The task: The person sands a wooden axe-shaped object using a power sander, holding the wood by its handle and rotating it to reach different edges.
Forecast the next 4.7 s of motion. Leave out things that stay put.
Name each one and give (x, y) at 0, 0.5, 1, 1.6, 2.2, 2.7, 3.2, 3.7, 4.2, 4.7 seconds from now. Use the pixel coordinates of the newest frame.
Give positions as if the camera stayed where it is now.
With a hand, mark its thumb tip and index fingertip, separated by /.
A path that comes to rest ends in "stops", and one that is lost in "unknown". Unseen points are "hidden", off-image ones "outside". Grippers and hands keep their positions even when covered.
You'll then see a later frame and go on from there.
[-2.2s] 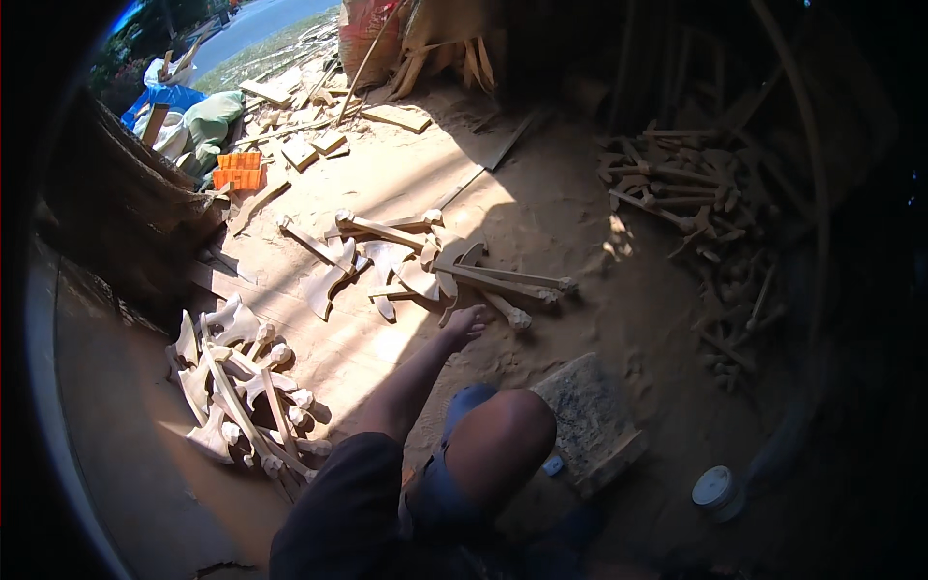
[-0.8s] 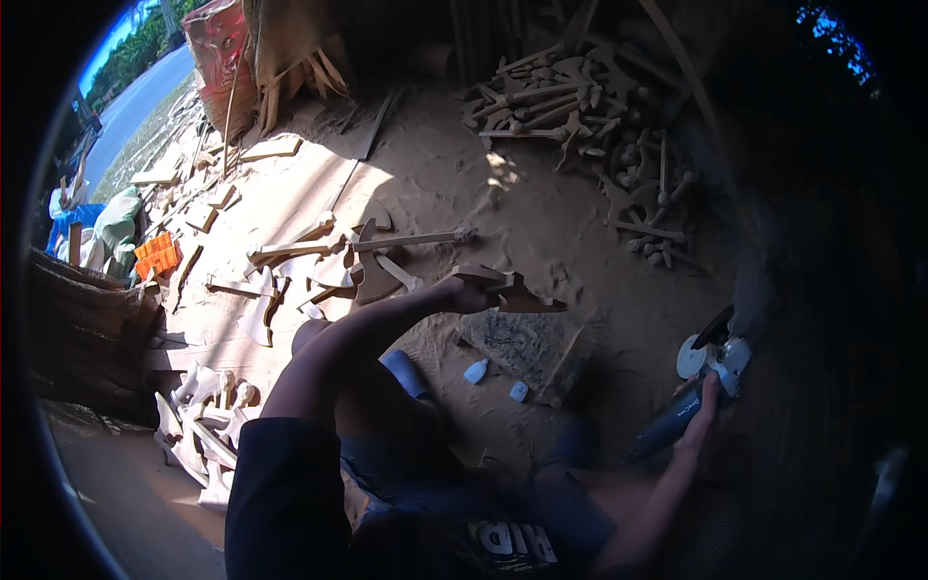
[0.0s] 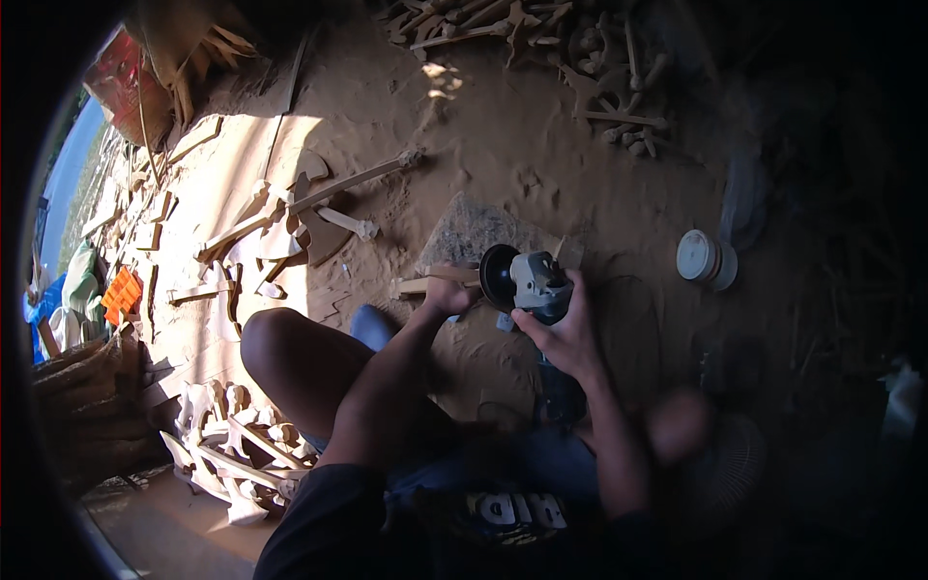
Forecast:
wooden axe with carved knob handle: (461, 283) (475, 281) (472, 283) (475, 280) (487, 279) (420, 263) (424, 283) stops
angle grinder with black sanding disc: (542, 297) (568, 295) (550, 295) (559, 293) (613, 293) (616, 298) (569, 298) (572, 297) (558, 297) (560, 297)
left hand: (487, 289)/(484, 282) (485, 287)/(474, 285) (483, 289)/(475, 285) (483, 287)/(471, 283) (476, 284)/(469, 278) (472, 263)/(472, 252) (482, 287)/(476, 270) (484, 296)/(477, 271) stops
right hand: (518, 314)/(558, 271) (539, 310)/(574, 278) (524, 311)/(564, 272) (531, 307)/(568, 274) (590, 302)/(614, 281) (593, 304)/(645, 268) (545, 312)/(596, 262) (551, 309)/(598, 264) (545, 317)/(591, 268) (545, 315)/(589, 267)

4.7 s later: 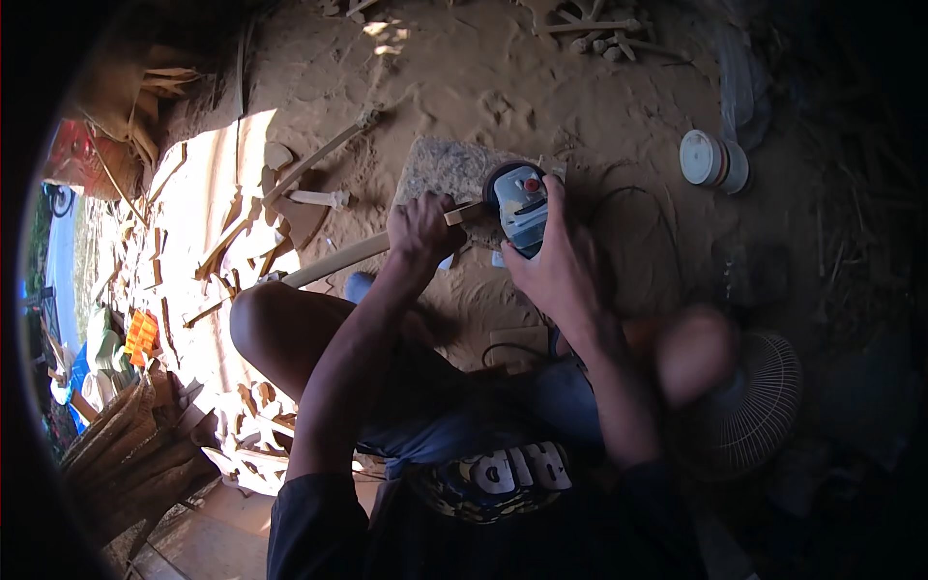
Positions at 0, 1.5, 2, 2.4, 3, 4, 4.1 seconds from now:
wooden axe with carved knob handle: (383, 241) (453, 224) (466, 251) (473, 253) (474, 251) (420, 121) (414, 118)
angle grinder with black sanding disc: (523, 220) (685, 197) (537, 213) (524, 215) (520, 179) (663, 208) (667, 208)
left hand: (456, 237)/(445, 215) (476, 178)/(466, 184) (486, 258)/(475, 241) (489, 262)/(479, 242) (486, 267)/(477, 243) (394, 141)/(415, 111) (373, 124)/(397, 95)
right hand: (511, 244)/(551, 179) (658, 195)/(705, 179) (511, 237)/(568, 173) (498, 239)/(552, 173) (493, 202)/(544, 138) (635, 217)/(701, 180) (640, 217)/(707, 180)

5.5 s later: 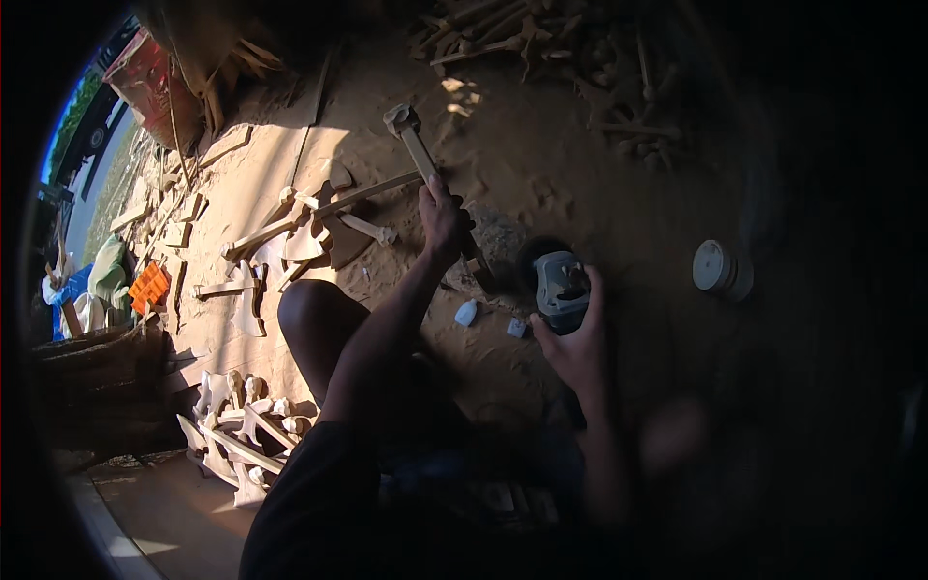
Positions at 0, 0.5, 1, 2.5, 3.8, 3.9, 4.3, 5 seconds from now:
wooden axe with carved knob handle: (450, 215) (460, 227) (466, 225) (536, 210) (511, 204) stops
angle grinder with black sanding disc: (563, 297) (545, 309) (537, 301) (634, 288) (584, 268) (579, 258) stops
left hand: (437, 173)/(448, 186) (447, 172)/(458, 188) (452, 174)/(465, 188) (496, 203)/(507, 192) (472, 203)/(484, 177) (473, 203)/(484, 176) (476, 202)/(488, 178) (475, 195)/(484, 188)
right hand: (535, 317)/(584, 263) (526, 331)/(566, 275) (522, 321)/(562, 264) (619, 290)/(644, 268) (566, 265)/(591, 250) (562, 261)/(584, 239) (561, 263)/(583, 240) (562, 262)/(589, 249)

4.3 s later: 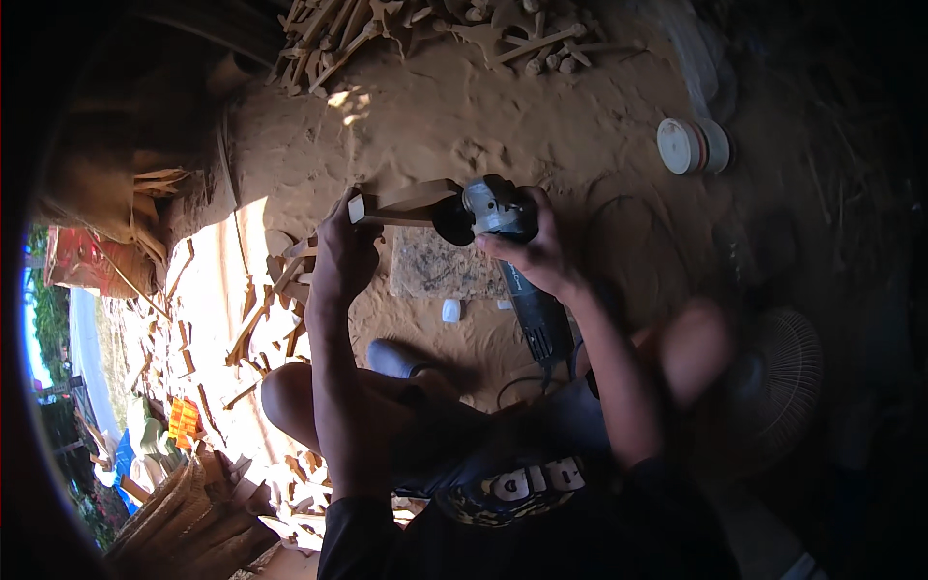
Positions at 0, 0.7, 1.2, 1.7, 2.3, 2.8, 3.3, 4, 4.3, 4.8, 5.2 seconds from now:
wooden axe with carved knob handle: (406, 210) (404, 211) (405, 209) (413, 210) (432, 182) (382, 207) (385, 218) (386, 214) (390, 211) (393, 209) (401, 208)
angle grinder with black sanding disc: (506, 225) (510, 223) (501, 219) (537, 221) (625, 204) (576, 226) (537, 255) (536, 261) (537, 262) (538, 259) (544, 257)
left hand: (372, 228)/(369, 200) (365, 224)/(368, 213) (371, 222)/(371, 205) (375, 220)/(364, 192) (425, 167)/(368, 151) (397, 187)/(393, 180) (404, 198)/(403, 201) (408, 196)/(411, 193) (414, 196)/(417, 194) (418, 194)/(420, 193) (433, 190)/(435, 190)
right hand: (481, 243)/(499, 202) (489, 236)/(518, 202) (478, 237)/(501, 195) (513, 233)/(551, 199) (597, 211)/(647, 179) (554, 241)/(598, 201) (517, 272)/(554, 225) (521, 279)/(556, 231) (519, 282)/(553, 233) (523, 279)/(555, 233) (523, 275)/(557, 230)

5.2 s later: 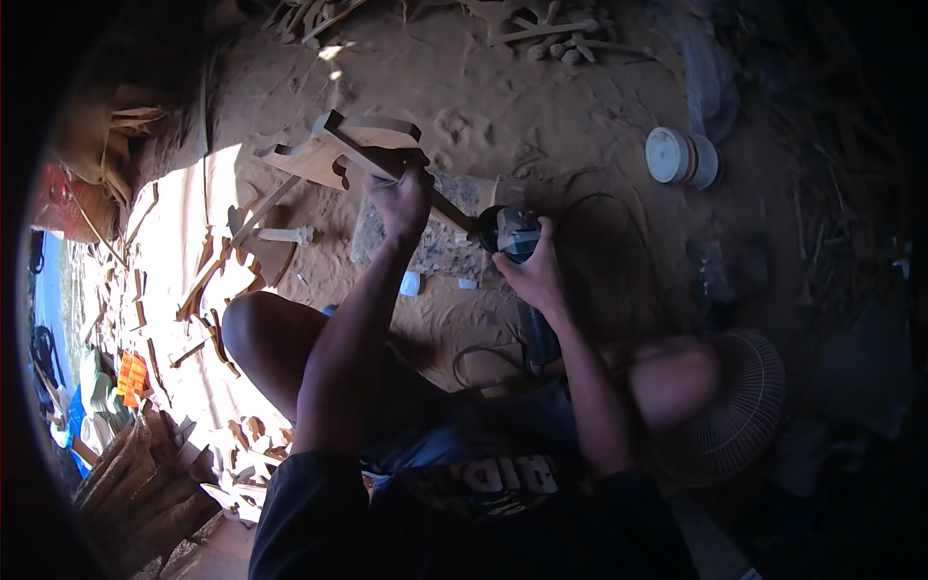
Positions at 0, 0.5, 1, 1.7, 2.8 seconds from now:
wooden axe with carved knob handle: (380, 167) (383, 164) (379, 163) (340, 205) (352, 198)
left hand: (417, 153)/(419, 153) (422, 155)/(423, 152) (417, 155)/(420, 156) (337, 179)/(343, 188) (348, 178)/(356, 185)

